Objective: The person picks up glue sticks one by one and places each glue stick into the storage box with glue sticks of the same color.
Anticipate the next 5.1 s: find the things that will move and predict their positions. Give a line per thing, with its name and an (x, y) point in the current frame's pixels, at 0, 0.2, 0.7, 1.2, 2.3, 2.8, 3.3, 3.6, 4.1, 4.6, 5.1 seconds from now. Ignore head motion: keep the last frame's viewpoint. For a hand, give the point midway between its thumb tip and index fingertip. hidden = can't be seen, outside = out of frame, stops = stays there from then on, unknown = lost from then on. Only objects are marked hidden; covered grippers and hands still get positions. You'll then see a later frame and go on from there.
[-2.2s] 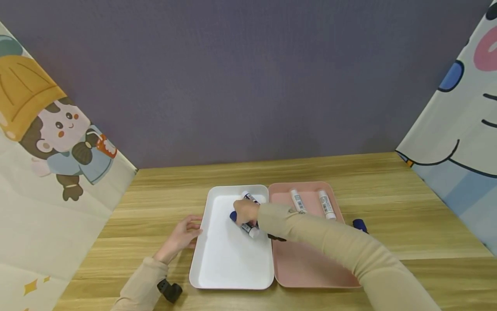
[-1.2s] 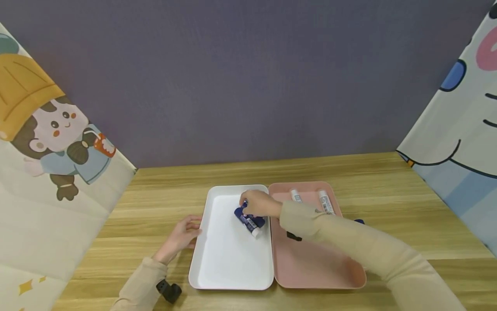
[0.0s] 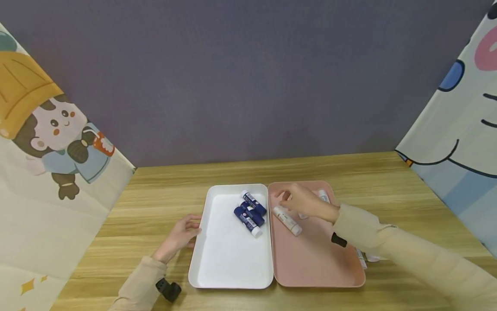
large blue glue stick: (372, 257) (372, 257) (372, 257) (372, 257) (372, 257) (372, 257) (372, 257) (363, 235) (363, 233) (360, 233) (359, 228)
right hand: (281, 201) (288, 203) (312, 201) (335, 205) (363, 220) (365, 222) (365, 224) (365, 225) (366, 226) (365, 226) (364, 222)

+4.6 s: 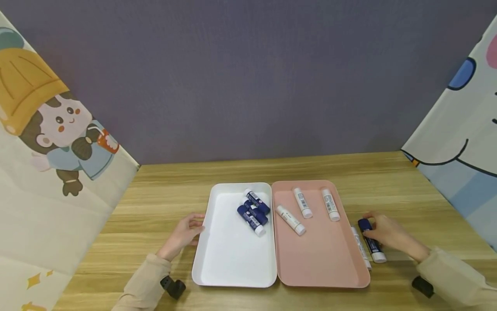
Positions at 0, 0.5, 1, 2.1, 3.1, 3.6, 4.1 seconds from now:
large blue glue stick: (372, 240) (371, 235) (365, 226) (326, 211) (289, 212) (270, 211) (254, 220)
right hand: (370, 227) (369, 222) (361, 212) (320, 198) (279, 199) (261, 201) (246, 211)

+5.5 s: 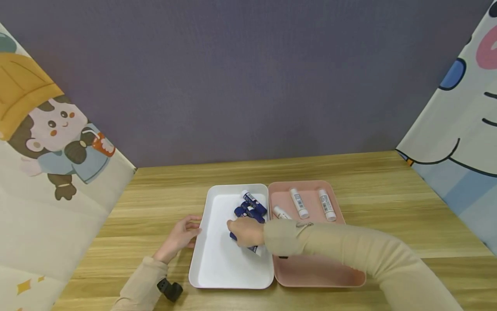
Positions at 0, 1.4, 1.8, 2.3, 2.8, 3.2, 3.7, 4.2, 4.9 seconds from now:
right hand: (236, 240) (240, 230) (252, 226) (270, 219) (296, 213) (317, 211) (337, 213) (351, 219) (358, 229)

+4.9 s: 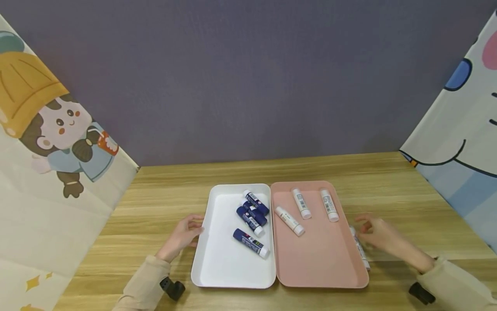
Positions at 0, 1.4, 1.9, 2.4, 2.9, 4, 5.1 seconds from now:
large white glue stick: (360, 248) (363, 249) (366, 242) (367, 234) (359, 229) (338, 233) (332, 239)
right hand: (360, 230) (359, 236) (363, 229) (364, 220) (355, 215) (332, 220) (328, 228)

